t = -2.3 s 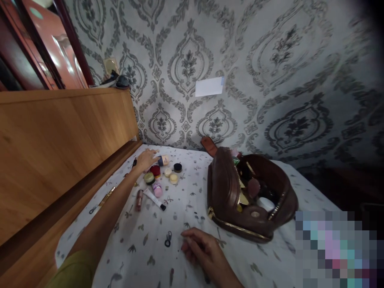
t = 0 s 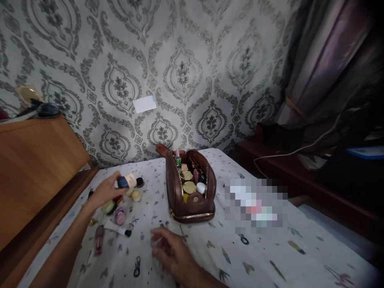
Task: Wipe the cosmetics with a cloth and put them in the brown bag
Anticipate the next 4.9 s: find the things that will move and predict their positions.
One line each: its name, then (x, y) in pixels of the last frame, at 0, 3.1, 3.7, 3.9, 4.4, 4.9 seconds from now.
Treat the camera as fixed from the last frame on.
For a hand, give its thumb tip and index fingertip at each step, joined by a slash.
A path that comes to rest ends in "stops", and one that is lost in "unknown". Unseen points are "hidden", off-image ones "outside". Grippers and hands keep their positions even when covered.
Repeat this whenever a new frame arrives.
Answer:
white wiping cloth: hidden (147, 250) (151, 219) (146, 248) (143, 251) (138, 266)
peach jar with navy blue lid: (126, 182) (156, 235) (155, 234) (155, 233) (156, 233) (163, 237)
left hand: (125, 188)/(122, 181) (152, 216)/(153, 218) (149, 216)/(146, 207) (152, 217)/(152, 211) (151, 210)/(157, 227) (153, 213)/(160, 244)
right hand: (152, 250)/(149, 235) (154, 248)/(155, 220) (154, 248)/(159, 220) (157, 245)/(156, 222) (154, 246)/(158, 221) (155, 248)/(162, 218)

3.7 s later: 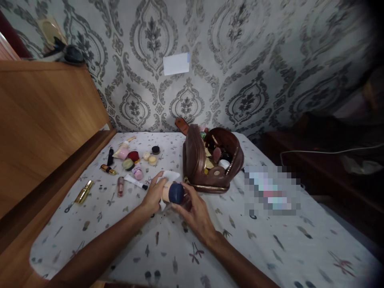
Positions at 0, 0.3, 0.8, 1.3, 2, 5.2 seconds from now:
white wiping cloth: (169, 181) (165, 200) (164, 201) (161, 211) (176, 195) (165, 181)
peach jar with navy blue lid: (173, 193) (175, 192) (177, 191) (184, 196) (233, 124) (209, 140)
left hand: (169, 178)/(165, 171) (174, 179)/(172, 175) (175, 173)/(177, 187) (176, 175)/(179, 200) (177, 178)/(184, 192) (170, 174)/(173, 179)
right hand: (173, 202)/(179, 183) (176, 201)/(177, 183) (175, 200)/(180, 183) (175, 202)/(185, 181) (227, 131)/(233, 114) unknown

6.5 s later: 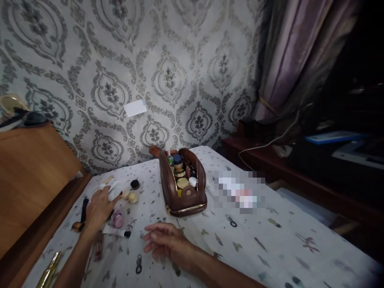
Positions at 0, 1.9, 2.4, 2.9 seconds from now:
white wiping cloth: (113, 190) (138, 235) (144, 241) (145, 240)
red jar with gold lid: hidden (149, 240) (155, 236) (156, 254)
left hand: (120, 195)/(112, 190) (141, 228)/(143, 227) (148, 228)/(148, 221) (142, 225)/(142, 227)
right hand: (151, 236)/(146, 229) (147, 248)/(144, 230) (154, 238)/(152, 232) (150, 248)/(153, 230)

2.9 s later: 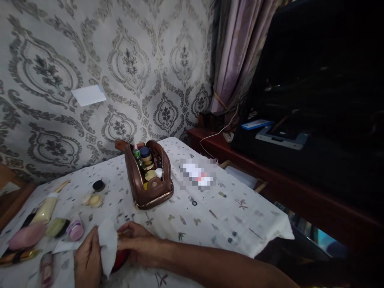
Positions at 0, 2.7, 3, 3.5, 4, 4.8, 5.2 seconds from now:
white wiping cloth: (107, 244) (111, 260) (110, 262) (108, 267) (111, 264) (110, 249) (115, 249)
red jar with gold lid: (120, 254) (109, 234) (105, 240) (106, 237) (119, 229) (141, 158) (142, 159)
left hand: (103, 229)/(105, 231) (116, 238)/(108, 209) (119, 242)/(110, 220) (102, 235)/(114, 222) (110, 243)/(111, 226) (105, 226)/(116, 228) (113, 228)/(121, 231)
right hand: (110, 252)/(117, 230) (117, 220)/(111, 236) (113, 229)/(112, 239) (104, 252)/(114, 229) (121, 240)/(114, 221) (144, 161)/(146, 155) (145, 160)/(146, 156)

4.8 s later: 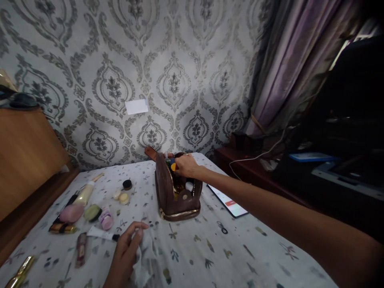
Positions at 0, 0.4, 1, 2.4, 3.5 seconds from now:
white wiping cloth: (142, 250) (146, 252) (137, 240) (131, 262) (127, 266)
pink rounded jar: (72, 213) (72, 213) (72, 213) (146, 233) (143, 238)
left hand: (141, 225)/(146, 230) (147, 229)/(150, 235) (136, 224)/(142, 229) (146, 243)/(145, 220) (130, 227)/(131, 234)
right hand: (176, 171)/(177, 167) (175, 171)/(176, 167) (169, 174)/(174, 179) (146, 252)/(142, 223) (145, 254)/(143, 229)

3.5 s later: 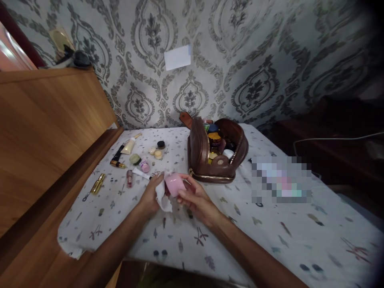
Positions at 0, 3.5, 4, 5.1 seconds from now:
white wiping cloth: (163, 197) (166, 192) (135, 161) (166, 198)
pink rounded jar: (175, 185) (217, 147) stops
green jar with dark lid: (136, 159) (136, 159) hidden (172, 187)
left hand: (166, 173)/(165, 178) (169, 174)/(169, 182) (140, 157)/(139, 153) (169, 174)/(176, 179)

